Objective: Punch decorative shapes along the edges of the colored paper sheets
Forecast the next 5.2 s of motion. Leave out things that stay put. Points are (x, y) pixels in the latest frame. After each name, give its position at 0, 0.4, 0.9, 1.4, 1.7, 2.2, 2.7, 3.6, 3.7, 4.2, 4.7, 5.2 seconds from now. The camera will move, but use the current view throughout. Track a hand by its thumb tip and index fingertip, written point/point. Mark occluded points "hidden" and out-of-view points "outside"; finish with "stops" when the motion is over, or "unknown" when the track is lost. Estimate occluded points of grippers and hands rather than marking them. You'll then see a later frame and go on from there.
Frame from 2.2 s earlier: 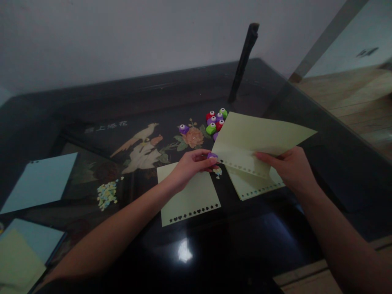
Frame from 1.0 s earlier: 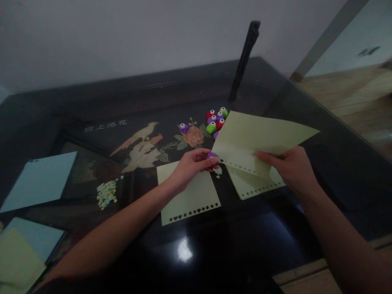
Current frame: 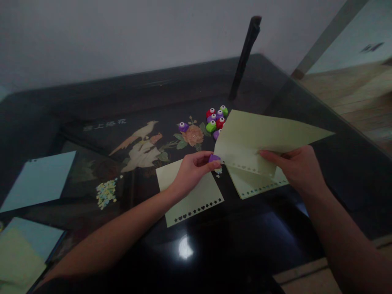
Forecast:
light green paper sheet with punched edge: (261, 141) (262, 143) (267, 135) (273, 131) (273, 130) (276, 130) (286, 126) (298, 128) (296, 128) (261, 146) (258, 161) (257, 165)
purple craft punch: (215, 160) (218, 162) (216, 167) (216, 171) (217, 164) (214, 161) (199, 142) (205, 125) hidden hidden hidden (209, 130)
left hand: (222, 163)/(220, 159) (225, 168)/(223, 160) (218, 175)/(222, 157) (216, 177)/(226, 163) (221, 171)/(222, 160) (218, 164)/(217, 159) (203, 145)/(204, 139) (213, 126)/(209, 129) (213, 124)/(209, 126) (218, 118)/(219, 118) (223, 144)/(224, 139) (224, 148)/(228, 145)
right hand: (259, 153)/(260, 145) (261, 152)/(261, 145) (265, 151)/(266, 143) (269, 148)/(271, 139) (269, 147)/(271, 139) (271, 147)/(272, 138) (279, 143)/(278, 138) (287, 141)/(286, 134) (286, 140)/(286, 133) (268, 150)/(265, 142) (265, 161)/(264, 149) (267, 163)/(266, 143)

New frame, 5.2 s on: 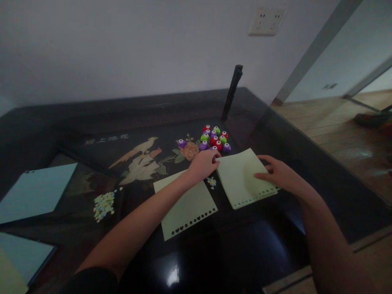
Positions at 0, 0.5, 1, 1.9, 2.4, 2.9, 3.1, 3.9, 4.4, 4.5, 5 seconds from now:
light green paper sheet with heart cutouts: (186, 203) (186, 203) (186, 203) (186, 203) (185, 200) (184, 198) (183, 199) (185, 182) (185, 182) (184, 175) (168, 165)
purple craft punch: (182, 144) (182, 144) (182, 144) (182, 144) (182, 144) (182, 144) (182, 144) (182, 144) (182, 144) (182, 144) (191, 152)
left hand: (217, 162)/(221, 160) (217, 165)/(220, 161) (218, 166)/(220, 162) (207, 156)/(207, 155) (168, 197)/(160, 180) (166, 196)/(162, 179) (162, 190)/(160, 181) (169, 191)/(168, 197) (176, 197)/(177, 196) (175, 192)/(175, 192) (167, 185)/(171, 179)
right hand: (254, 176)/(252, 159) (253, 177)/(251, 159) (254, 176)/(253, 161) (254, 166)/(252, 160) (202, 176)/(195, 168) (196, 181)/(192, 173) (198, 180)/(195, 174) (196, 154)/(199, 159) (198, 145)/(196, 152) (202, 139)/(197, 143) (183, 145)/(178, 144)

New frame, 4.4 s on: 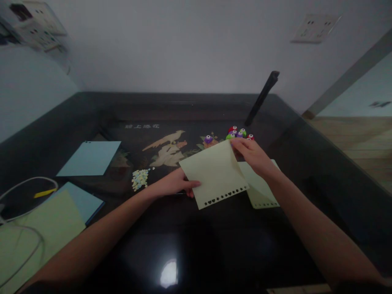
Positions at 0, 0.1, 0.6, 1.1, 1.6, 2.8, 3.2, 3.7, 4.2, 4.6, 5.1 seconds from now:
light green paper sheet with heart cutouts: (214, 172) (211, 167) (200, 155) (204, 161) (215, 151) (216, 147) stops
purple craft punch: (208, 140) (208, 140) (217, 148) (229, 159) (245, 175) (238, 178) (235, 179) stops
left hand: (203, 184)/(202, 184) (202, 181)/(200, 181) (196, 172)/(198, 169) (199, 180)/(200, 177) (216, 173)/(216, 173) (220, 171)/(220, 177) (220, 173)/(219, 176) (221, 172)/(220, 178) stops
right hand: (230, 142)/(225, 148) (234, 136)/(227, 141) (210, 141)/(205, 140) unknown

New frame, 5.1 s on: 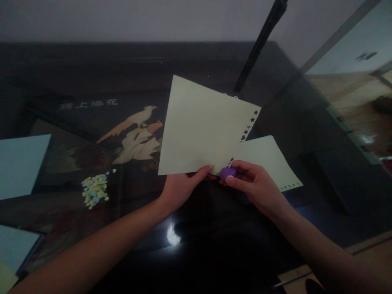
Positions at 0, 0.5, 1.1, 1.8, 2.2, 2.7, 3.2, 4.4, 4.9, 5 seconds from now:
light green paper sheet with heart cutouts: (203, 131) (203, 132) (199, 135) (198, 132) (190, 129) (192, 130) (193, 130) (189, 131) stops
purple craft punch: (228, 174) (229, 173) (230, 173) (231, 172) (237, 170) (234, 180) (233, 176) (253, 151) (253, 116) (253, 116)
left hand: (208, 167)/(207, 174) (209, 168)/(206, 168) (211, 171)/(209, 179) (206, 163)/(208, 177) (203, 159)/(208, 173) (201, 155)/(209, 167) (203, 156)/(209, 169) (198, 156)/(203, 165) stops
right hand: (224, 180)/(224, 168) (225, 179)/(224, 168) (227, 178)/(224, 168) (228, 178)/(224, 164) (233, 178)/(227, 162) (235, 187)/(224, 174) (230, 184)/(226, 169) (248, 159)/(245, 142) (250, 117)/(253, 114) (249, 118)/(251, 115)

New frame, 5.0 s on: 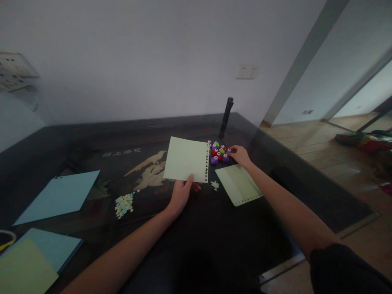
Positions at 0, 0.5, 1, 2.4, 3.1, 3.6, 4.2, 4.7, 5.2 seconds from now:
light green paper sheet with heart cutouts: (187, 160) (199, 164) (207, 171) (243, 181) (241, 182) (241, 181) (244, 181) (240, 179) (241, 179)
left hand: (194, 175)/(198, 182) (201, 181)/(201, 187) (205, 188)/(205, 190) (218, 172)/(221, 169) (218, 172)/(221, 169) (218, 172)/(221, 170) (234, 184)/(237, 180) (247, 207)/(253, 202) (247, 206)/(255, 203)
right hand: (226, 154)/(228, 151) (224, 147)/(222, 147) (221, 160)/(221, 160) (256, 180)/(254, 173) (256, 183)/(253, 176) (256, 182)/(253, 178) (255, 174)/(250, 171) (240, 164)/(238, 164) (240, 165)/(238, 164)

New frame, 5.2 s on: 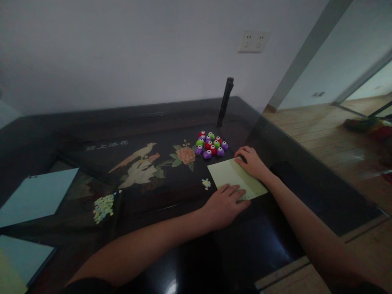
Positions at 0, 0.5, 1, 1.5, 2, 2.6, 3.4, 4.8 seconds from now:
left hand: (240, 208)/(249, 203) (242, 207)/(251, 203) (187, 243)/(175, 258) (187, 258)/(172, 263) (188, 262)/(176, 266) (190, 258)/(179, 264) (193, 255)/(193, 262) (195, 239)/(182, 247)
right hand: (237, 159)/(235, 158) (237, 158)/(235, 157) (192, 224)/(210, 233) (191, 249)/(209, 249) (191, 250)/(208, 248) (190, 252)/(205, 254) (187, 250)/(203, 255) (189, 227)/(198, 239)

